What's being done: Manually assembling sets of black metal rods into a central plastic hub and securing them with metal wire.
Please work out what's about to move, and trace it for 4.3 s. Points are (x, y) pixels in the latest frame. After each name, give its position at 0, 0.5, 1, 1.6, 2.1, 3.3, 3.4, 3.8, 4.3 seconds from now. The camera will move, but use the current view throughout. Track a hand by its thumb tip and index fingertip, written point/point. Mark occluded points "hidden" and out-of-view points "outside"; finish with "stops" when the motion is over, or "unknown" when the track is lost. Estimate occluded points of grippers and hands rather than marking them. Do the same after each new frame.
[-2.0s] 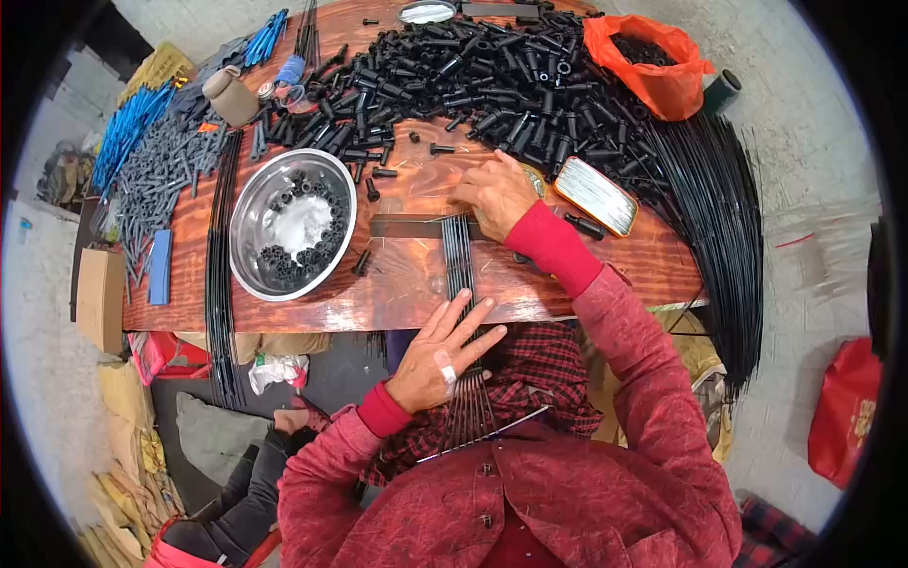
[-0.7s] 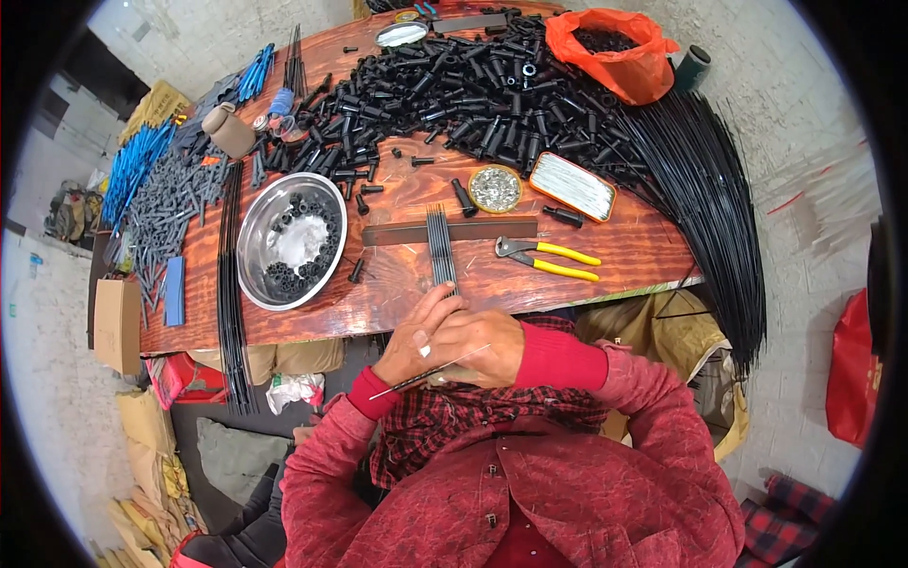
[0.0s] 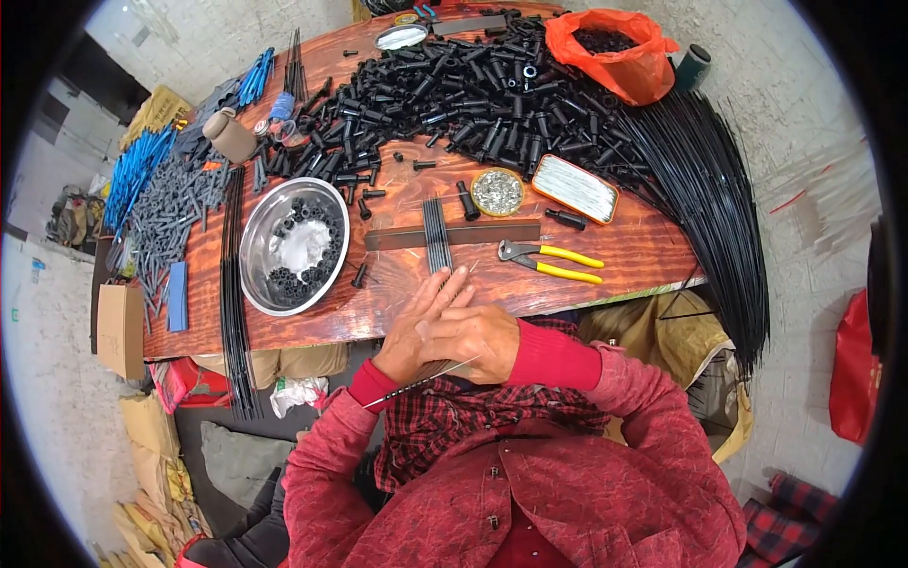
bundle of black metal rods: (441, 281) (439, 268) (446, 297) (448, 308) (451, 314) (451, 317) (450, 318) (450, 326) (454, 326)
black plastic hub tube: (467, 200) (467, 200) (467, 200) (467, 200) (471, 210) (431, 160) stops
left hand: (461, 334)/(472, 290) (462, 326)/(468, 276) (471, 362)/(477, 313) (469, 354)/(474, 313) (483, 369)/(478, 311) stops
right hand: (441, 372)/(421, 354) (446, 357)/(426, 344) (451, 387)/(432, 374) (484, 377)/(456, 365) (467, 198)/(462, 190) (506, 203)/(498, 194) (487, 218)/(480, 205) (462, 223)/(444, 205) (437, 213)/(431, 212)

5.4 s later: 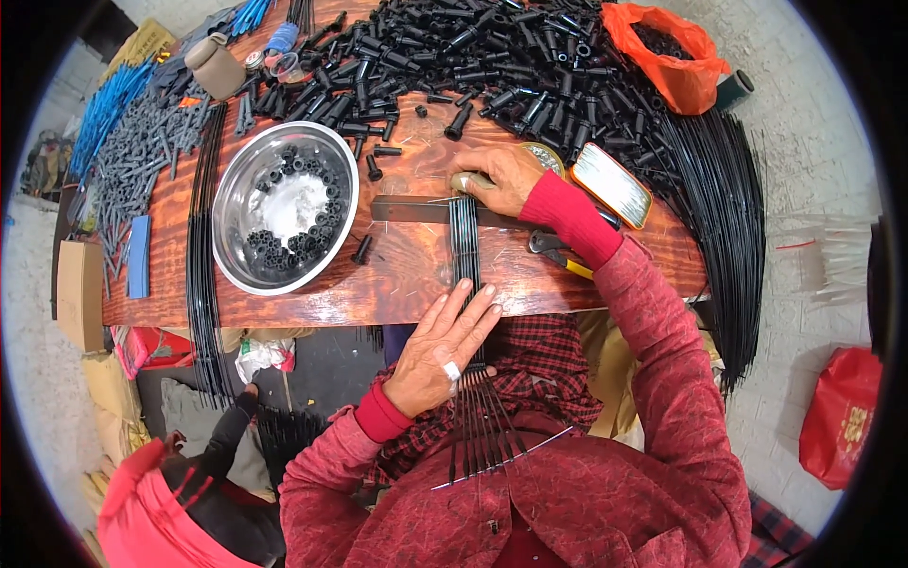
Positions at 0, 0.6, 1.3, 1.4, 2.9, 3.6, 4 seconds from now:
right hand: (460, 182)/(459, 177) (479, 170)/(470, 163) (613, 183)/(611, 176) (610, 181)/(609, 175) (516, 185)/(497, 178) (519, 187)/(490, 180) (514, 187)/(488, 181)

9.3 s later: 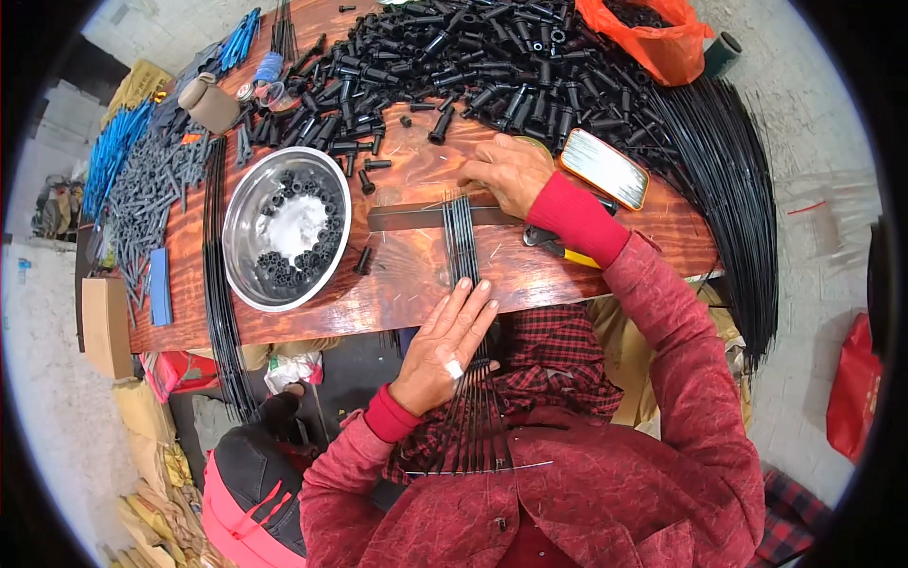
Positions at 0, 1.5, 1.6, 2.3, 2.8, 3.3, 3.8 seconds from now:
bundle of black metal rods: (470, 321) hidden hidden (467, 312) (468, 293) (467, 285) (469, 283)
right hand: (479, 185)/(468, 178) (480, 182)/(467, 178) (478, 182)/(465, 177) (485, 176)/(472, 169) (498, 391)/(468, 361) (484, 364)/(468, 346) (483, 368)/(467, 354)

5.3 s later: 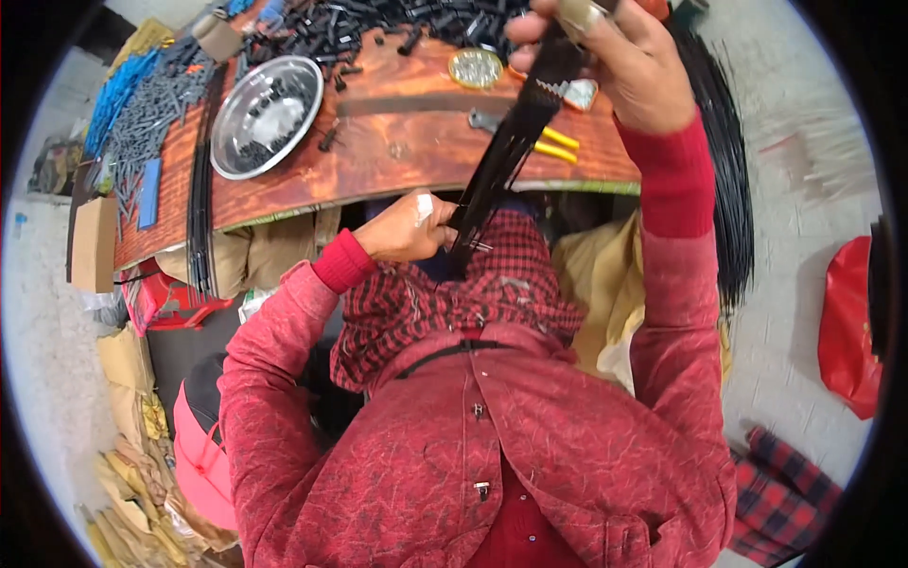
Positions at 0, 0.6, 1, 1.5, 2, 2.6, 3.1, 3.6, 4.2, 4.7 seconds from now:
bundle of black metal rods: (519, 125) (500, 165) (500, 163) (499, 168) (500, 128) (493, 104) (489, 125) (492, 120) (493, 105) (509, 118)
left hand: (444, 232)/(452, 229) (449, 283)/(477, 273) (470, 272)/(472, 276) (480, 280)/(501, 272) (488, 286)/(498, 279) (479, 271)/(491, 266) (487, 288)/(493, 284) (484, 289)/(492, 285) (486, 278)/(492, 276) (483, 295)/(483, 294)
right hand: outside/(544, 6) (526, 35)/(512, 46) (526, 33)/(504, 41) (513, 25)/(491, 41) (508, 38)/(484, 42) (512, 25)/(473, 28) (497, 45)/(466, 56) (522, 20)/(468, 26) outside outside

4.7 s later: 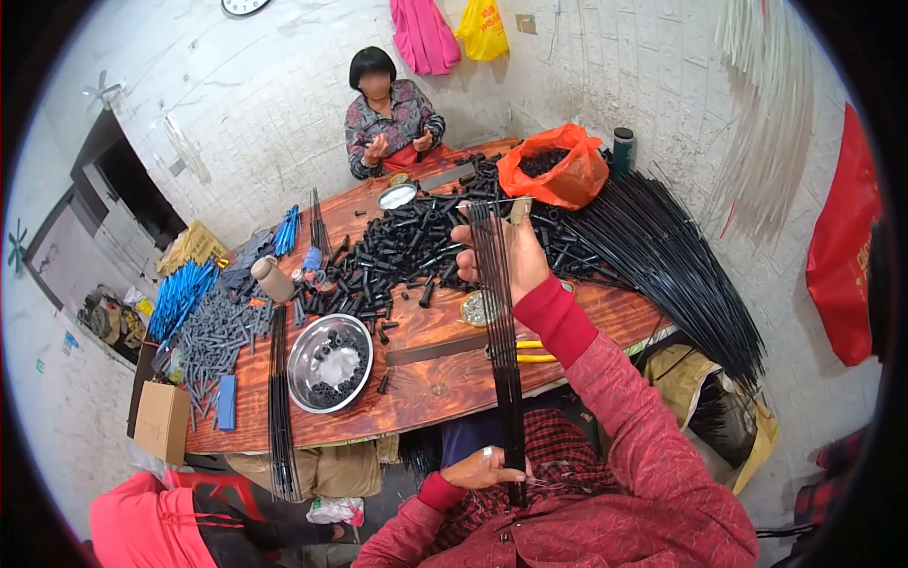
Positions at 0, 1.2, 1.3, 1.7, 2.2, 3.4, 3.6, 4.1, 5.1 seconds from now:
bundle of black metal rods: (504, 349) (511, 348) (511, 348) (513, 348) (511, 350) (505, 320) (556, 364) (604, 403) (594, 421)
left hand: (524, 477)/(526, 476) (526, 475)/(530, 474) (526, 475)/(531, 474) (527, 476)/(531, 476) (527, 477)/(532, 477) (521, 456)/(525, 453) (506, 471)/(503, 469) (513, 497)/(518, 496) (513, 505)/(520, 501)
right hand: (525, 202)/(462, 208) (542, 191)/(479, 197) (535, 199)/(478, 205) (507, 225)/(476, 221) (523, 207)/(515, 203) (487, 362)/(474, 343) (526, 432)/(513, 400) (543, 471)/(541, 471) (540, 479)/(552, 481)

